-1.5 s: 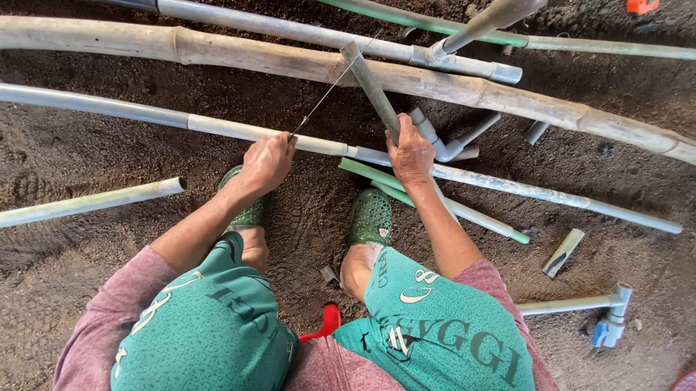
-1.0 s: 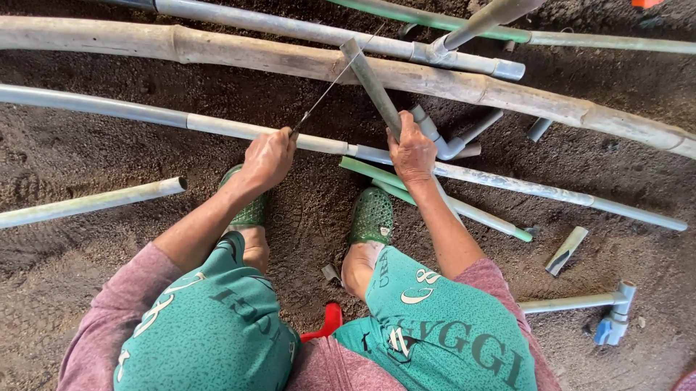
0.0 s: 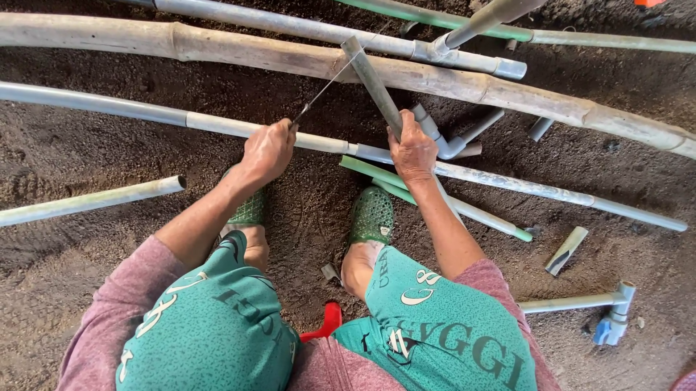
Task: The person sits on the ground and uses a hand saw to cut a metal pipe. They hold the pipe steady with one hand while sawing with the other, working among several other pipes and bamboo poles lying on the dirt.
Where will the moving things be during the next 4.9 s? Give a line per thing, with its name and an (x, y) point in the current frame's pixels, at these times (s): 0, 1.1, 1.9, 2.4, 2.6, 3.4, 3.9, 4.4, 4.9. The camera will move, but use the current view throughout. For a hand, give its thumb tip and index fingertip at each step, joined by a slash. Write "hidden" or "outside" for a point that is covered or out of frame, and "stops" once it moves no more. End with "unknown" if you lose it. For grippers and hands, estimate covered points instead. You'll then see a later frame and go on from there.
thin hand saw blade: (335, 77) (336, 77) (340, 73) (341, 74) (300, 89) (354, 15) (357, 58) (367, 48) (367, 48)
grey straight pipe: (420, 161) (420, 161) (421, 163) (425, 167) (426, 168) (427, 175) stops
left hand: (293, 126)/(291, 142) (294, 129)/(291, 147) (296, 125)/(293, 141) (296, 128)/(290, 143) (272, 135)/(270, 143) (301, 88)/(291, 99) (319, 112)/(309, 121) (324, 101)/(317, 113) (327, 100)/(319, 114)

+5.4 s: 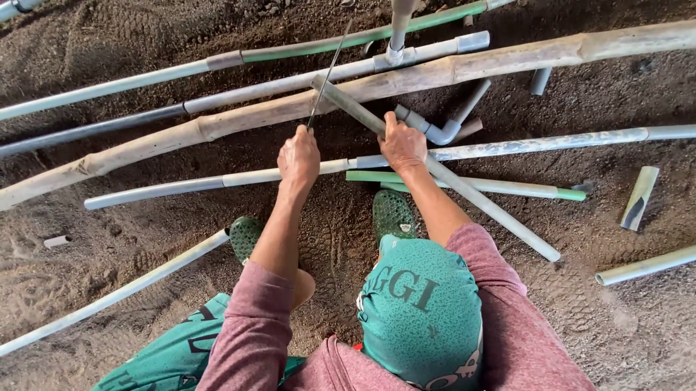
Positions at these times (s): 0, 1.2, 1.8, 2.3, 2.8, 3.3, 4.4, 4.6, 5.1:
thin hand saw blade: (327, 77) (317, 100) (318, 95) (316, 97) (317, 98) (317, 99) (322, 83) (316, 94) (320, 85)
left hand: (310, 131)/(310, 143) (302, 149)/(305, 159) (307, 145)/(306, 156) (305, 148)/(306, 161) (307, 152)/(309, 164) (301, 149)/(303, 162) (303, 137)/(301, 150) (293, 147)/(293, 161) (301, 142)/(302, 153)

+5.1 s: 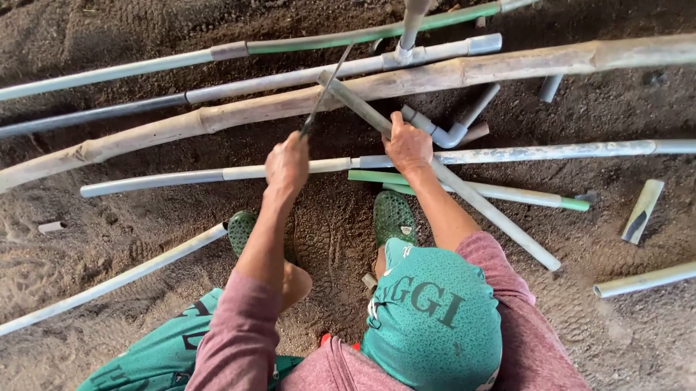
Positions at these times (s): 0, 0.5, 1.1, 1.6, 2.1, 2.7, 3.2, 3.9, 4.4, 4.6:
thin hand saw blade: (328, 84) (334, 80) (328, 92) (326, 93) (341, 94) (344, 92) (348, 83) (341, 99) (341, 94) (346, 82)
grey straight pipe: (436, 166) (436, 169) (437, 169) (436, 167) (460, 164) stops
left hand: (306, 140)/(305, 152) (309, 137)/(308, 148) (305, 143)/(306, 154) (303, 148)/(301, 159) (310, 152)/(306, 164) (324, 145)/(322, 157) (329, 142)/(328, 155) (322, 153)/(325, 164) (324, 147)/(327, 158) (328, 143)/(330, 155)
right hand: (381, 138)/(394, 127) (382, 139)/(395, 126) (383, 139)/(396, 126) (382, 139)/(395, 126) (404, 141)/(411, 128) (398, 142)/(414, 130) stops

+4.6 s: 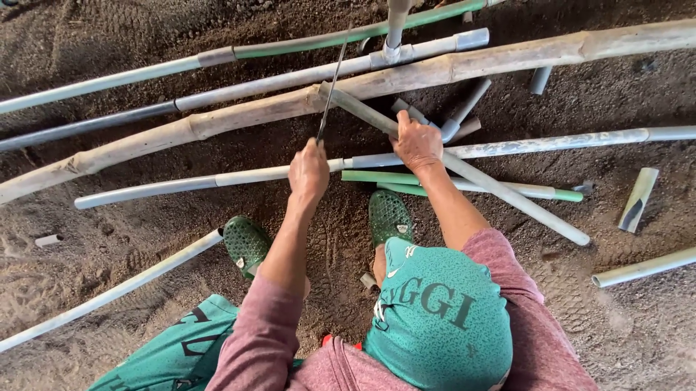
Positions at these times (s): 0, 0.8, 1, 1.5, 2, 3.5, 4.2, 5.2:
thin hand saw blade: (334, 80) (335, 78) (328, 103) (330, 99) (329, 95) (332, 86) (323, 98) (326, 109)
left hand: (319, 143)/(321, 155) (319, 136)/(322, 149) (314, 158)/(317, 168) (317, 155)/(317, 165) (313, 152)/(313, 164) (311, 161)/(311, 158) (306, 155)/(303, 165) (316, 151)/(315, 154)

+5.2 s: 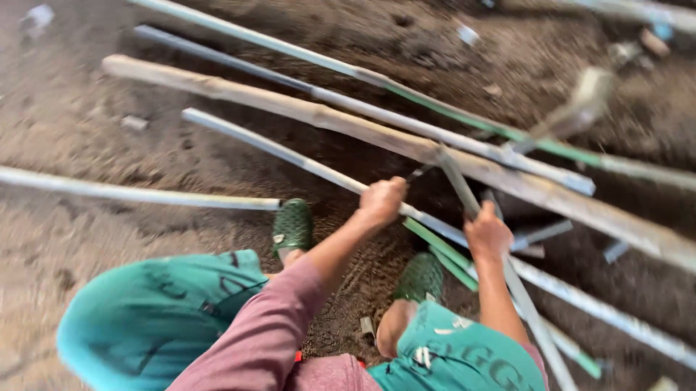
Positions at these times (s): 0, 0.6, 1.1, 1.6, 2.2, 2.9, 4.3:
thin hand saw blade: (430, 165) (443, 157) (434, 164) (437, 161) stops
left hand: (400, 191)/(396, 193) (405, 198)/(402, 203) (398, 202)/(393, 207) stops

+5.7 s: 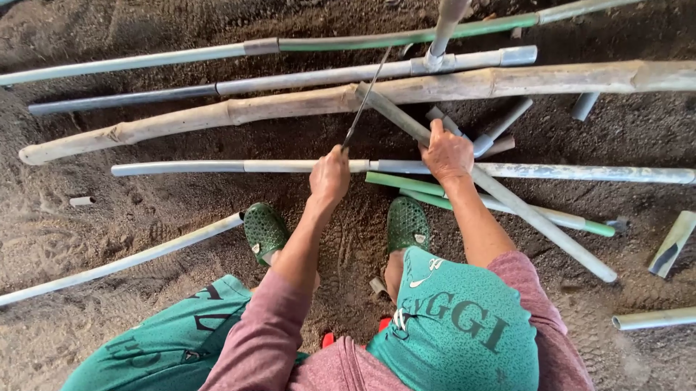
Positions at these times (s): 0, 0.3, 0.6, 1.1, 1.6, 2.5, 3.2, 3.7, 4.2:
thin hand saw blade: (367, 97) (365, 101) (367, 95) (366, 99) (357, 119) (354, 107) (356, 101) (364, 93) (367, 93)
grey straight pipe: (480, 176) (480, 177) (480, 178) (480, 180) (477, 178) (472, 164) (472, 162) (469, 159) (475, 166)
left hand: (346, 152)/(345, 162) (344, 157)/(344, 166) (348, 148)/(347, 160) (346, 151)/(346, 161) (344, 162)/(342, 167) (333, 162)/(350, 170) (333, 145)/(346, 161) (340, 149)/(353, 150) (349, 146)/(348, 153)
right hand: (419, 142)/(435, 137) (416, 146)/(435, 137) (417, 143)/(435, 137) (417, 144)/(434, 138) (418, 144)/(434, 137) (422, 130)/(444, 130) (424, 128)/(445, 129) (424, 133)/(445, 126) (419, 135)/(438, 129)

